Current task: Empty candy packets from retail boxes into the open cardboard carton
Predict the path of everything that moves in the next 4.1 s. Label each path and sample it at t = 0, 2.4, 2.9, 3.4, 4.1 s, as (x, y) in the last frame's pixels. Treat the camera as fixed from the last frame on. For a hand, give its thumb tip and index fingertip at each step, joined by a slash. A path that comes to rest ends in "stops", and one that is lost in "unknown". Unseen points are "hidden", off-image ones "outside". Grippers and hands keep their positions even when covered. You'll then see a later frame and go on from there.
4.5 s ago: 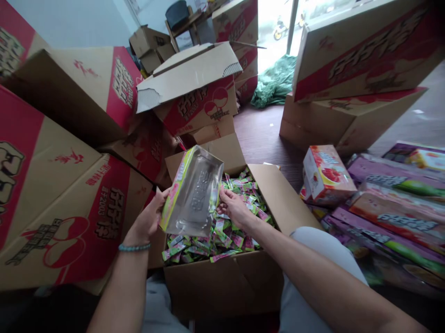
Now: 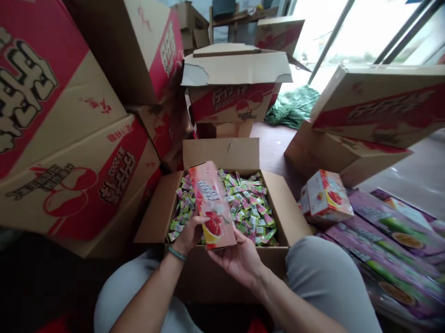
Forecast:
orange-pink candy box: (211, 205) hidden hidden (184, 184) (168, 195)
bunch of pink candy packets: hidden hidden hidden (211, 226) (219, 196)

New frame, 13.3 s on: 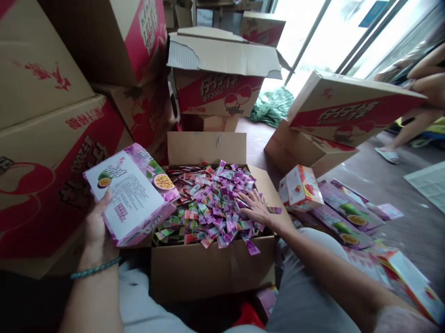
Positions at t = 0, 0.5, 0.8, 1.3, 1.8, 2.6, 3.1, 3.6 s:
purple passion fruit candy box: (131, 194) (129, 197) (137, 192) (134, 199) (127, 200) (200, 200) (256, 199) outside
bunch of purple candy packets: (222, 203) (225, 200) (228, 202) (226, 204) (230, 201) (217, 213) (226, 209) (239, 203)
left hand: (113, 194)/(120, 183) (107, 196)/(116, 185) (115, 192)/(124, 181) (112, 197)/(121, 185) (103, 200)/(113, 187) unknown
right hand: (239, 211)/(237, 196) (183, 230)/(173, 211) (198, 245)/(189, 218) (235, 236)/(222, 218) (183, 231)/(179, 213) (215, 187)/(215, 180) (285, 239)/(289, 195) outside

